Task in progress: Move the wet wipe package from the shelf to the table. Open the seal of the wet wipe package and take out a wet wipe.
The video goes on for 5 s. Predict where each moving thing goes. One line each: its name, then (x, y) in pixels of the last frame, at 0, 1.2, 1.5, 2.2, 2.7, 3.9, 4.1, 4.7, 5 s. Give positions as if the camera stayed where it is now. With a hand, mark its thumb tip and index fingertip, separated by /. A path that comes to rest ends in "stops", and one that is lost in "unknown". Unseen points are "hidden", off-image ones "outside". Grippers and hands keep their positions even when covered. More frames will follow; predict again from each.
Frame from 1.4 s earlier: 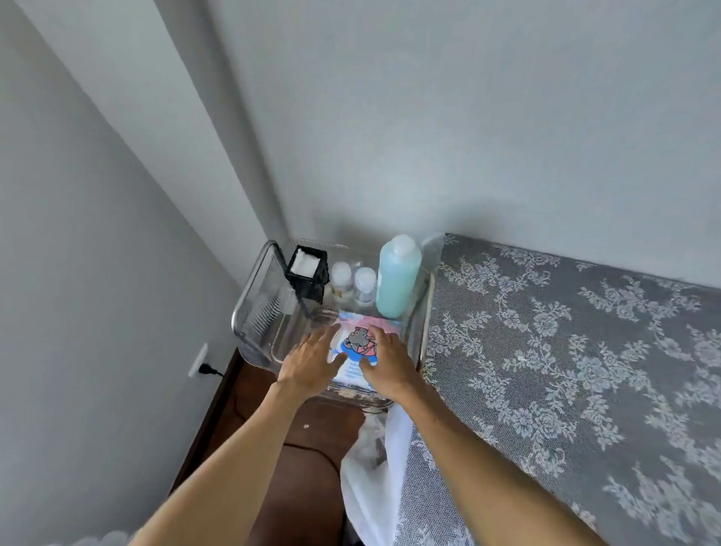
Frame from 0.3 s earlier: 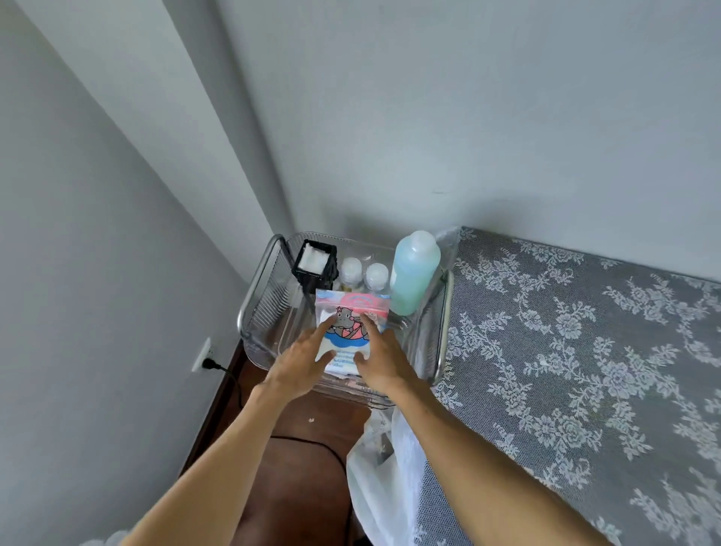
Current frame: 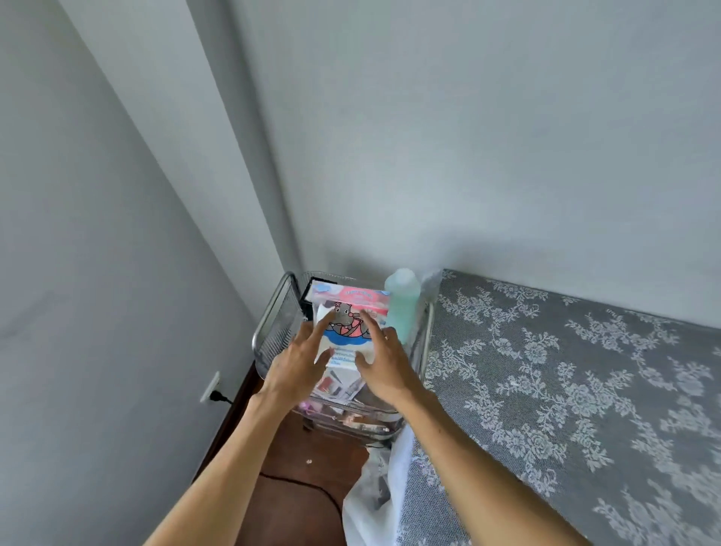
pink and blue wet wipe package: (346, 325) outside outside outside outside outside outside outside outside
left hand: (332, 351)/(333, 308) outside/(677, 532) outside/(676, 532) (715, 545)/(676, 516) (720, 539)/(681, 537) outside outside outside outside
right hand: (356, 352)/(363, 307) outside outside outside outside outside outside outside outside

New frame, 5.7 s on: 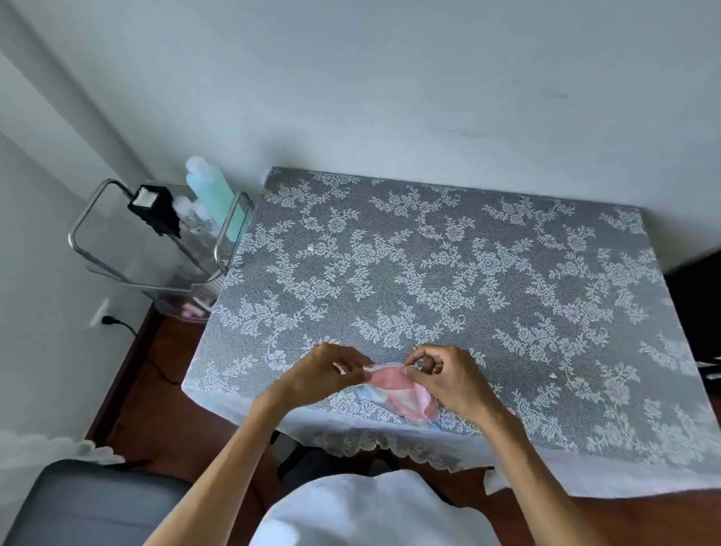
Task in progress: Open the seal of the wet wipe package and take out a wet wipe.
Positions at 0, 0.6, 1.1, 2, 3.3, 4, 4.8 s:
pink and blue wet wipe package: (397, 393) (393, 397) (386, 390) (392, 389) (395, 388) (383, 387) (382, 371)
left hand: (366, 373)/(371, 363) (364, 378)/(364, 372) (362, 356)/(357, 356) (367, 372)/(357, 371) (376, 369)/(373, 368) (381, 365)/(374, 355) (373, 362)/(372, 355)
right hand: (406, 372)/(405, 364) (381, 380)/(388, 378) (385, 369)/(389, 365) (371, 365)/(371, 354) (385, 350)/(385, 345) (389, 354)/(386, 337) (410, 360)/(415, 355)

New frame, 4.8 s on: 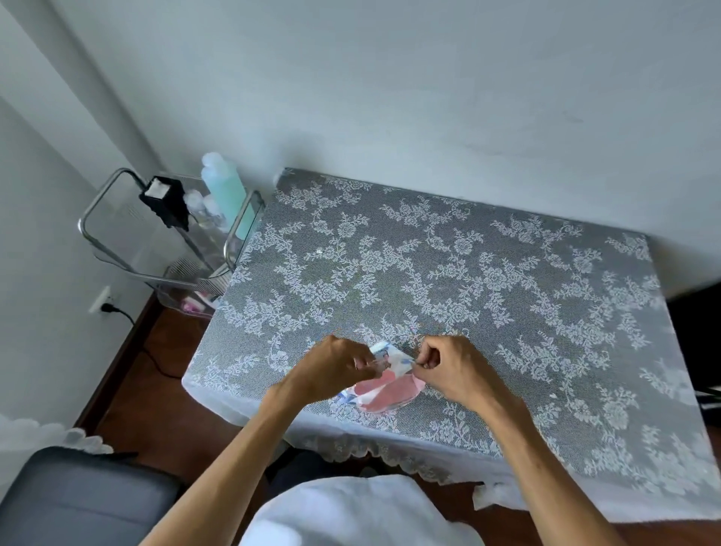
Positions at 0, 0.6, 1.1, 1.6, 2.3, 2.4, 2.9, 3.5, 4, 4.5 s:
left hand: (378, 370)/(377, 364) (364, 381)/(370, 367) (361, 382)/(365, 368) (362, 362)/(366, 359) (361, 371)/(367, 360) (363, 368)/(370, 357) (372, 356)/(369, 346) (366, 345)/(367, 341) (376, 349)/(373, 343) (383, 341)/(382, 338)
right hand: (415, 371)/(420, 366) (406, 369)/(405, 362) (412, 376)/(412, 368) (404, 379)/(402, 368) (400, 374)/(398, 355) (392, 372)/(390, 352) (390, 357)/(394, 352) (385, 353)/(389, 343) (386, 345)/(385, 330) (392, 349)/(402, 348)

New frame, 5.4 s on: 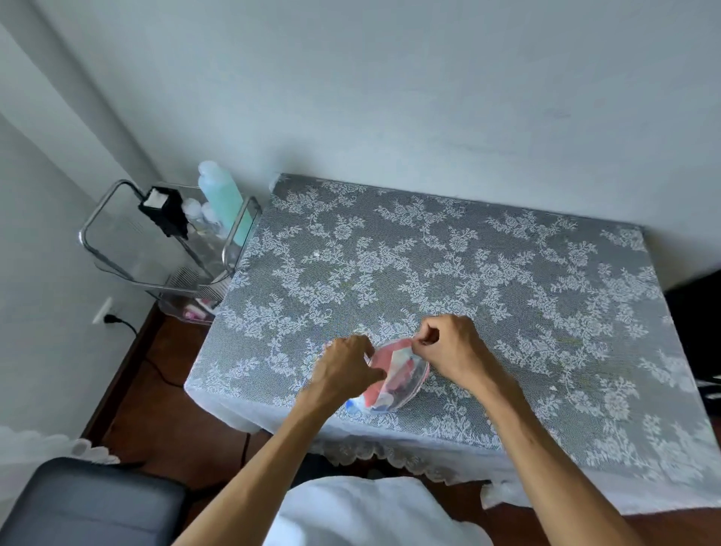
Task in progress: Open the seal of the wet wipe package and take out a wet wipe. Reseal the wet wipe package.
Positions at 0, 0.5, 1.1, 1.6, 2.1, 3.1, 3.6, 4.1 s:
pink and blue wet wipe package: (393, 376) (395, 355) (394, 343) (384, 345) (389, 343) (388, 331) stops
left hand: (380, 373)/(371, 355) (363, 363)/(360, 349) (354, 333)/(362, 332) (349, 332)/(350, 318) (351, 330)/(351, 324) (352, 313)/(357, 307) (350, 311)/(353, 309) (342, 310)/(349, 308)
right hand: (411, 349)/(419, 348) (428, 343)/(433, 343) (425, 335)/(418, 326) (422, 362)/(417, 341) (446, 336)/(438, 325) (459, 328)/(455, 310) (452, 329)/(453, 318) (465, 328)/(463, 317)

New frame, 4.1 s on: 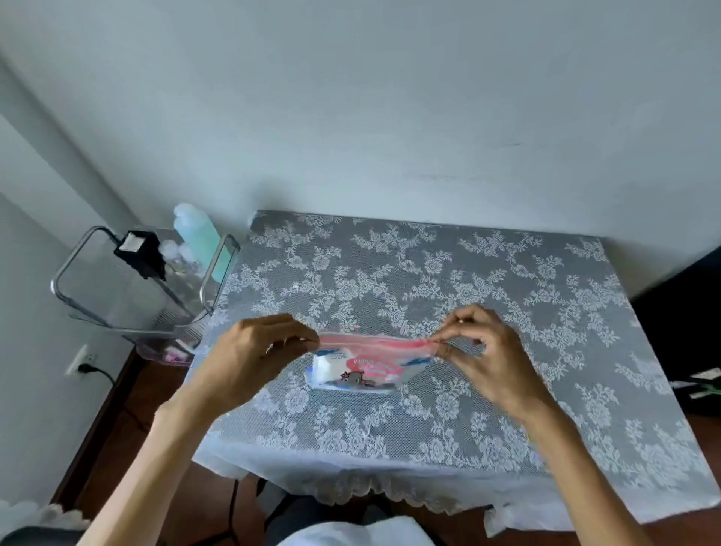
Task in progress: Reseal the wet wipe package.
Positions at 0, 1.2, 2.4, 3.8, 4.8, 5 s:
pink and blue wet wipe package: (366, 361) (374, 380) (376, 375) (370, 376) stops
left hand: (314, 342)/(322, 339) (330, 369)/(333, 363) (360, 375)/(358, 346) (349, 354)/(349, 348) stops
right hand: (435, 350)/(433, 340) (425, 367)/(427, 363) (379, 360)/(377, 343) (367, 350)/(369, 339) (360, 350)/(361, 343) (358, 352)/(362, 344)

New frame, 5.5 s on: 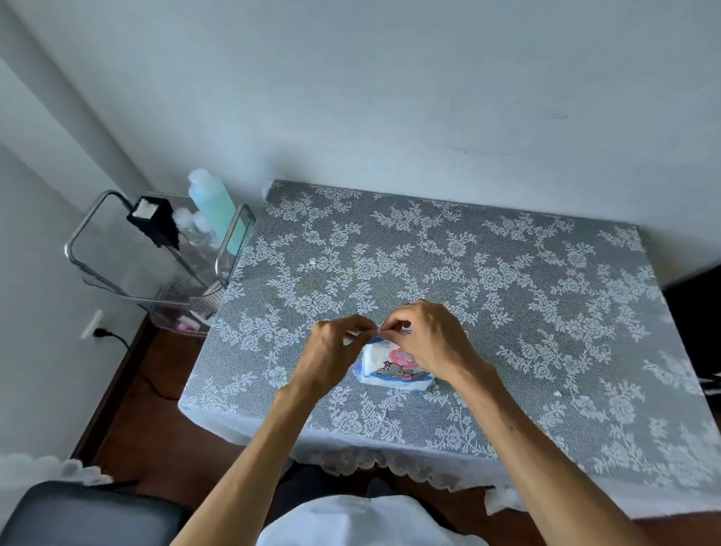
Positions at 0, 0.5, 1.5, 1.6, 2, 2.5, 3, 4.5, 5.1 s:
pink and blue wet wipe package: (393, 362) (395, 363) (394, 368) (394, 369) (392, 369) (393, 369) (393, 367) (386, 332) (395, 341)
left hand: (370, 336)/(375, 331) (376, 337)/(377, 333) (384, 342)/(384, 339) (382, 342)/(381, 338) (387, 345)/(385, 343) (391, 345)/(389, 340) (391, 341)/(391, 341) (370, 321)/(374, 322) (399, 328)/(399, 324)
right hand: (384, 334)/(387, 326) (392, 339)/(398, 328) (395, 346)/(399, 336) (396, 350)/(400, 339) (399, 352)/(403, 341) (412, 351)/(413, 339) (416, 349)/(415, 337) (419, 340)/(423, 309) (425, 335)/(423, 322)

